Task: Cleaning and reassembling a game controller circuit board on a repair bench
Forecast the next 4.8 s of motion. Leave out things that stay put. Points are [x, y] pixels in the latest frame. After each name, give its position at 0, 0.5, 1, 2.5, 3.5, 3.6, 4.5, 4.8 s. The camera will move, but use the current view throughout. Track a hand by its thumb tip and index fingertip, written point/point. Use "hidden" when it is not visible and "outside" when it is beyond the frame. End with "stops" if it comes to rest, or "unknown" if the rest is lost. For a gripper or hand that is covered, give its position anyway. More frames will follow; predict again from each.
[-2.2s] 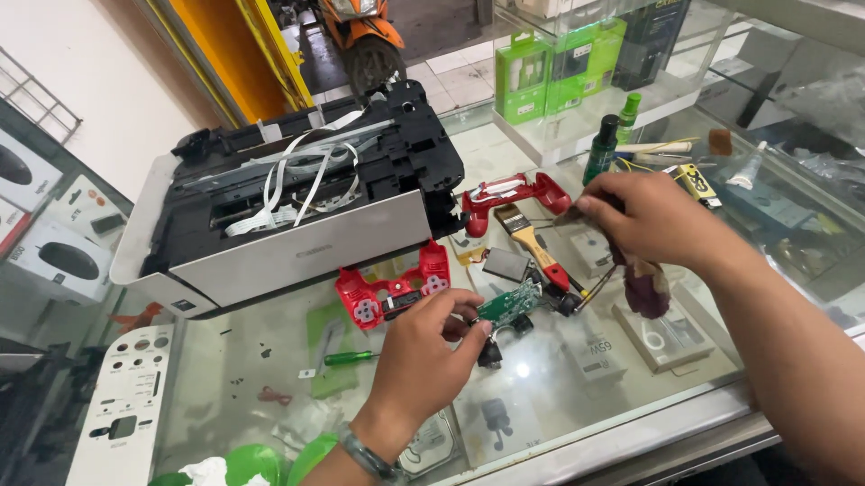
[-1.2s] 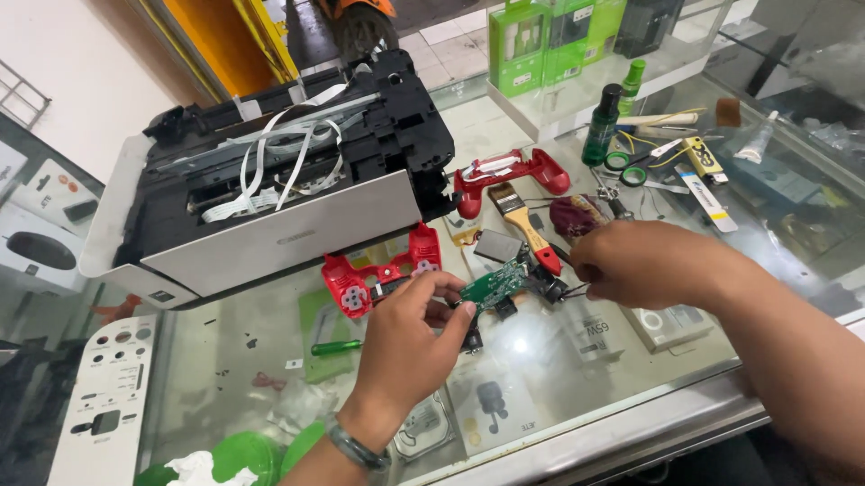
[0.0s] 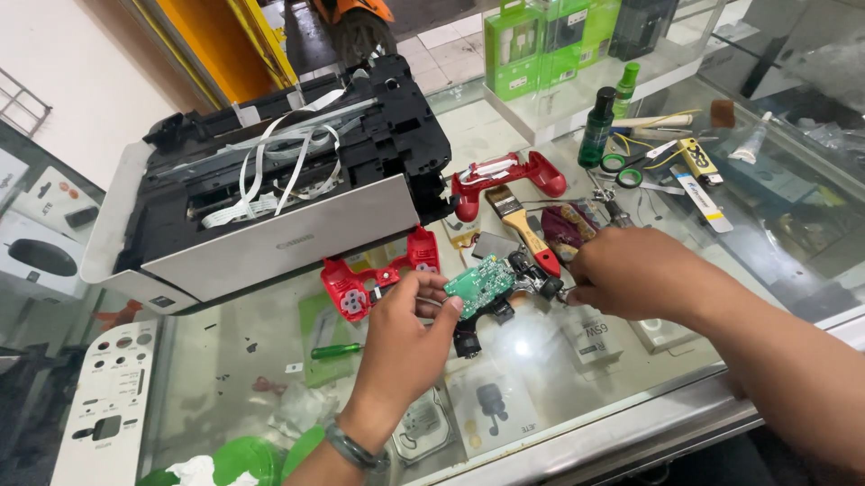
green controller circuit board with black frame: [481, 288] [479, 288] [483, 291] [499, 275] [496, 271] [498, 269] [487, 267] [492, 276]
maroon patterned cloth: [568, 228] [561, 220] [584, 245] [577, 211] stops
left hand: [455, 300]/[448, 289] [452, 299]/[445, 291] [453, 303]/[447, 292] [451, 290]/[440, 263] [459, 306]/[458, 285] [462, 310]/[462, 287] [468, 310]/[434, 263] [474, 322]/[437, 281]
right hand: [577, 296]/[599, 293] [574, 267]/[601, 257] [595, 197]/[617, 205] [540, 255]/[537, 250] [541, 254]/[542, 247] [546, 253]/[543, 247] [537, 258]/[545, 243] [536, 263]/[566, 260]

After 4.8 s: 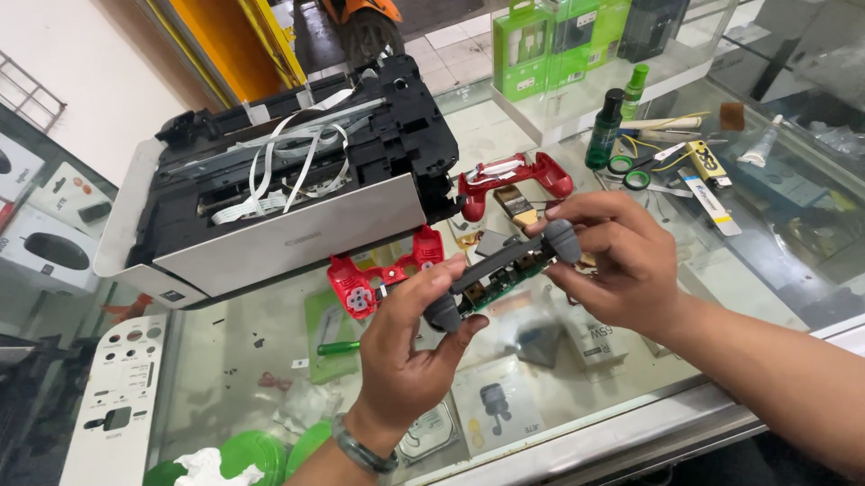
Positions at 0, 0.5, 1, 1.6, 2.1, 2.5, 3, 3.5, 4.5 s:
green controller circuit board with black frame: [501, 277] [500, 275] [490, 262] [483, 269] [490, 276] [492, 276] [492, 276] [487, 290] [491, 289]
left hand: [482, 322]/[446, 281] [483, 322]/[442, 268] [472, 309]/[429, 235] [442, 284]/[431, 240] [432, 286]/[439, 243] [428, 279]/[442, 247] [425, 281]/[441, 249] [478, 305]/[451, 257] [478, 314]/[455, 276]
right hand: [545, 264]/[575, 261] [537, 273]/[566, 254] [527, 254]/[546, 242] [508, 288]/[502, 221] [514, 292]/[496, 250] [514, 289]/[501, 248] [513, 295]/[503, 254] [507, 305]/[497, 268] [518, 285]/[523, 265]

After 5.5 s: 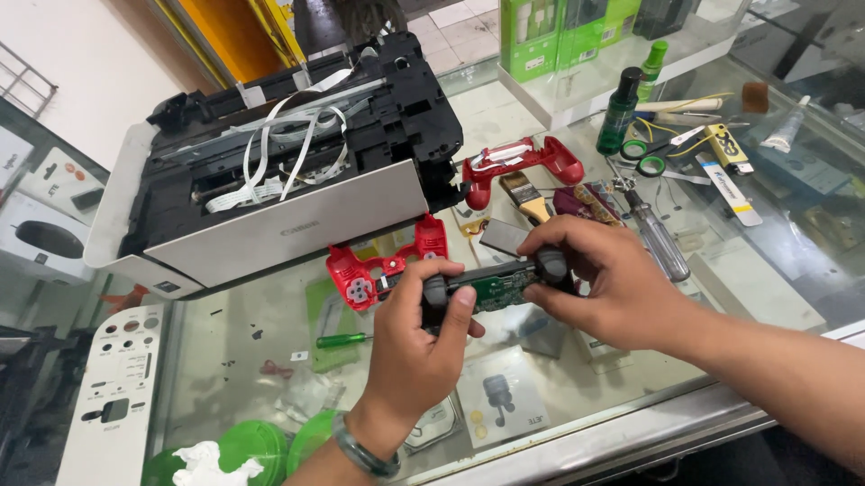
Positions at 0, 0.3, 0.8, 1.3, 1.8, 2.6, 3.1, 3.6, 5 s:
green controller circuit board with black frame: [495, 286] [493, 283] [491, 282] [509, 289] [532, 342] [519, 352] [510, 359] [506, 356] [538, 329]
left hand: [468, 291]/[462, 275] [465, 288]/[446, 244] [476, 295]/[461, 268] [512, 337]/[463, 273] [484, 310]/[489, 271] [485, 303]/[494, 275] [482, 306]/[492, 270] [481, 299]/[482, 263] [476, 326]/[501, 296]
right hand: [528, 291]/[525, 255] [525, 287]/[526, 256] [522, 280]/[525, 261] [545, 261]/[556, 238] [560, 281]/[545, 271] [546, 308]/[532, 293] [548, 314]/[536, 298] [549, 317]/[537, 297] [603, 299]/[601, 286]

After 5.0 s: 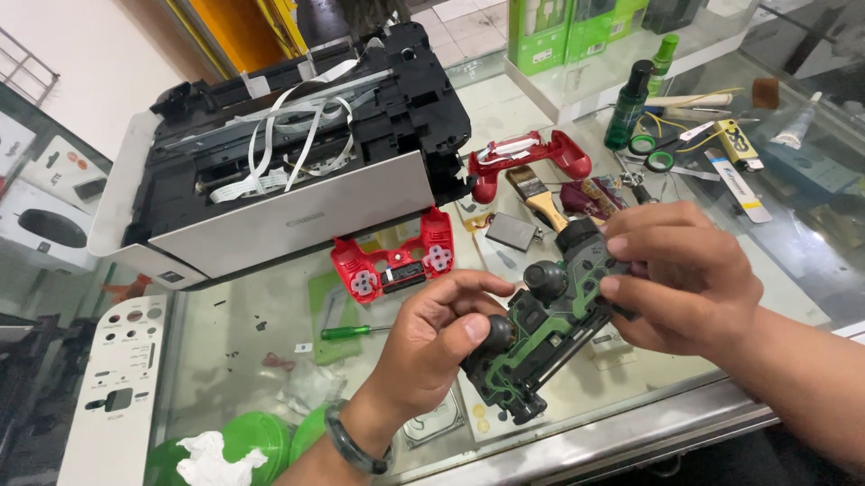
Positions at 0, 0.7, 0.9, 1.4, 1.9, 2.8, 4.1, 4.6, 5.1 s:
green controller circuit board with black frame: [546, 324] [526, 339] [522, 324] [493, 281] [508, 292] [498, 251] [513, 288] [470, 253] [471, 252]
left hand: [484, 320]/[508, 291] [499, 318]/[509, 284] [499, 306]/[497, 272] [477, 282]/[463, 256] [496, 302]/[477, 269] [445, 270]/[463, 251] [491, 293]/[486, 259] [408, 247]/[431, 223] [417, 258]/[416, 229]
right hand: [613, 294]/[611, 281] [573, 295]/[556, 281] [559, 277]/[557, 226] [520, 282]/[521, 296] [526, 278]/[534, 297] [550, 247]/[531, 239] [535, 288]/[514, 240] [581, 206]/[537, 168] [576, 195]/[545, 169]

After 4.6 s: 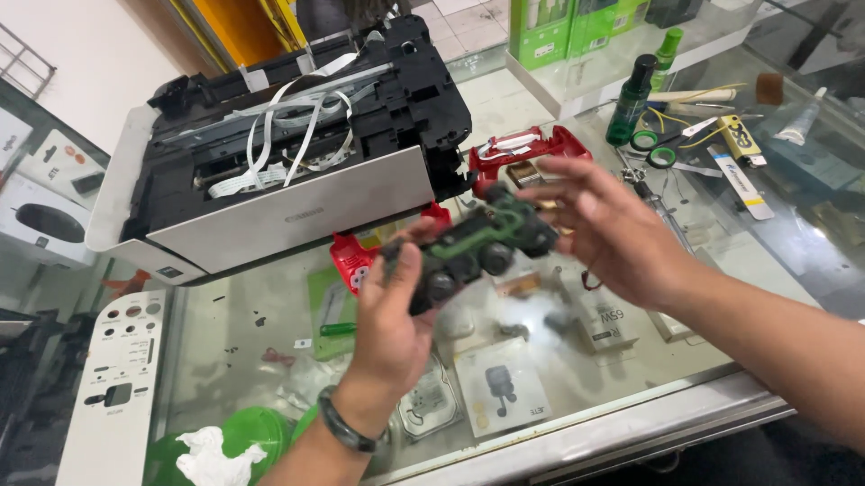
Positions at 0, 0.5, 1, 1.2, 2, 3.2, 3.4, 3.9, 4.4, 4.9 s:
green controller circuit board with black frame: [470, 248] [471, 247] [501, 281] [503, 285] [526, 230] [507, 260] [499, 270] [502, 260] [482, 262] [350, 213]
left hand: [408, 242]/[431, 218] [417, 253]/[415, 223] [464, 289]/[468, 278] [458, 299]/[467, 272] [342, 230]/[383, 206] [443, 268]/[473, 237] [480, 291]/[474, 264] [480, 292]/[443, 219] [469, 267]/[445, 233] [339, 219]/[314, 209]
right hand: [582, 201]/[538, 163] [578, 190]/[546, 163] [546, 250]/[515, 252] [542, 270]/[528, 274] [565, 207]/[542, 214] [558, 229]/[523, 243] [554, 247]/[522, 254] [562, 281]/[526, 257] [521, 290]/[496, 287] [604, 158]/[610, 113]

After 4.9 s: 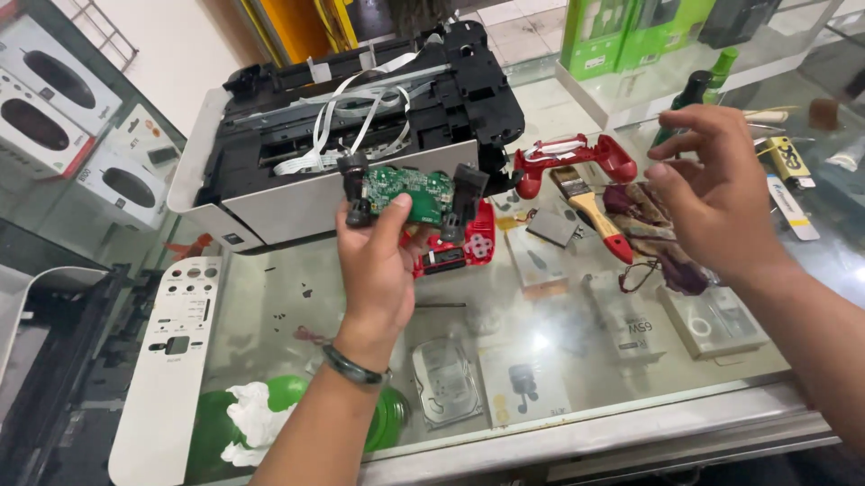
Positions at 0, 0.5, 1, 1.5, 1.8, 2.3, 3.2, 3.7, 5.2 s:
green controller circuit board with black frame: [411, 197] [498, 238] [504, 243] [528, 264] [551, 289] [550, 288] [547, 289] [544, 290] [520, 251]
wooden paintbrush with red handle tip: [591, 212] [591, 212] [591, 212] [591, 212] [591, 212] [591, 212] [591, 212] [591, 212] [632, 254]
left hand: [402, 201]/[378, 191] [495, 237]/[449, 204] [508, 250]/[461, 209] [518, 261]/[476, 207] [553, 297]/[522, 238] [539, 300]/[531, 223] [539, 294]/[521, 231] [529, 290]/[526, 238] [513, 273]/[515, 240]
right hand: [658, 163]/[669, 121] [590, 261]/[547, 242] [578, 284]/[547, 266] [617, 266]/[583, 303] [568, 283]/[563, 295] [566, 286]/[553, 291] [567, 276]/[558, 296] [562, 279]/[548, 288] [663, 264]/[652, 233]

